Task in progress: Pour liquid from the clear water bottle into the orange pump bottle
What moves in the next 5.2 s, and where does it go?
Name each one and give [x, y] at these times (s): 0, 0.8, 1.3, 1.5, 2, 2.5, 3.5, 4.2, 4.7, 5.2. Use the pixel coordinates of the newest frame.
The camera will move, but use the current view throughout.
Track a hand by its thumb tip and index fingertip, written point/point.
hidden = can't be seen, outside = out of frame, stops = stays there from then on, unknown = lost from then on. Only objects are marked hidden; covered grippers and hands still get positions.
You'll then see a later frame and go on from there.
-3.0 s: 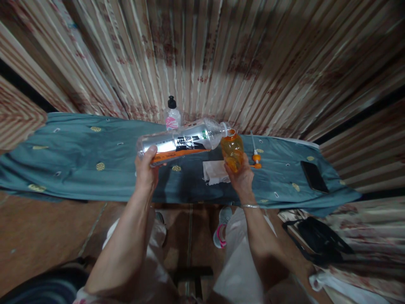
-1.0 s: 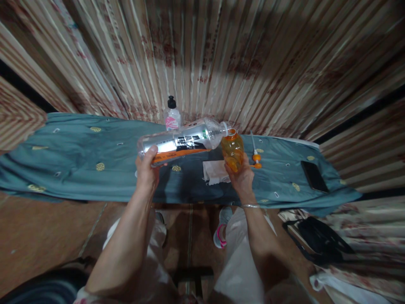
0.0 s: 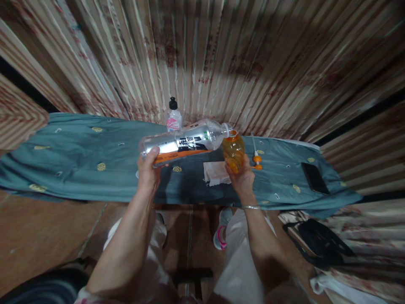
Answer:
left hand: [159, 146]/[157, 146] [158, 145]/[156, 142] [157, 145]/[157, 142] [157, 145]/[157, 141] [158, 146]/[157, 145] [158, 146]/[157, 139] stops

